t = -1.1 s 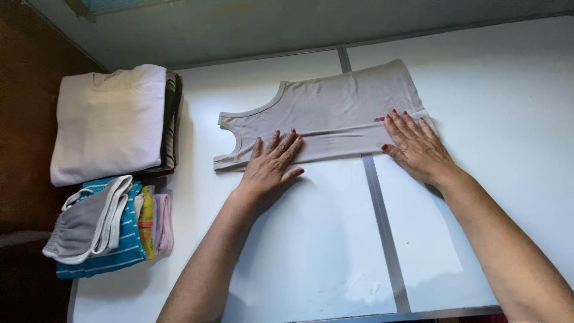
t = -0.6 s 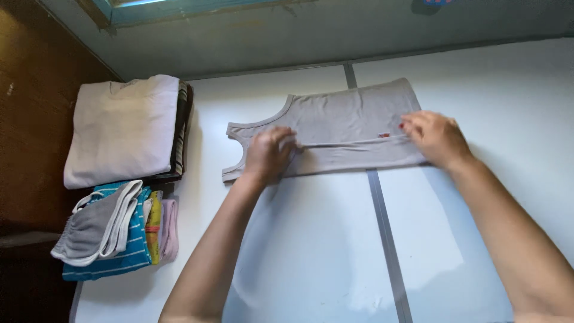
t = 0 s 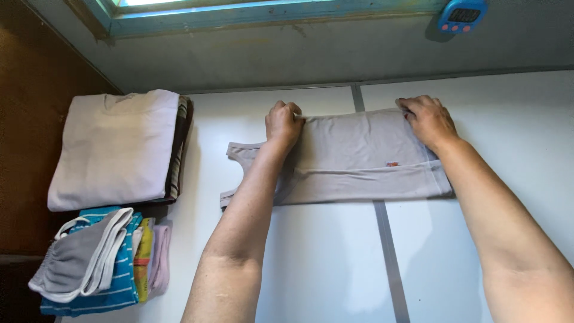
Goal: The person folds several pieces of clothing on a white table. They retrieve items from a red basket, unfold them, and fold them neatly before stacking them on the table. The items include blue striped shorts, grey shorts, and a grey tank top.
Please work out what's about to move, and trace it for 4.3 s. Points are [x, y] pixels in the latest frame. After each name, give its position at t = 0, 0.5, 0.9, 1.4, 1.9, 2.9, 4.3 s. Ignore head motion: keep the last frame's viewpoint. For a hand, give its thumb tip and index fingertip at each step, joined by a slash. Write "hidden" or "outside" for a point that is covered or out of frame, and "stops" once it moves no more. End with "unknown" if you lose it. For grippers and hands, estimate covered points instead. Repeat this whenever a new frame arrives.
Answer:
grey tank top: [343, 161] [343, 166] [344, 173] [337, 184] [343, 204] stops
left hand: [301, 121]/[297, 116] [299, 142]/[300, 140] [312, 157]/[313, 140] [316, 141]/[292, 123] [323, 133]/[301, 111] [327, 112]/[304, 93] [331, 109]/[315, 85]
right hand: [409, 115]/[399, 104] [432, 133]/[427, 127] [416, 152]/[409, 127] [367, 147]/[380, 122] [351, 131]/[365, 106] [346, 108]/[360, 85] [344, 98]/[360, 77]

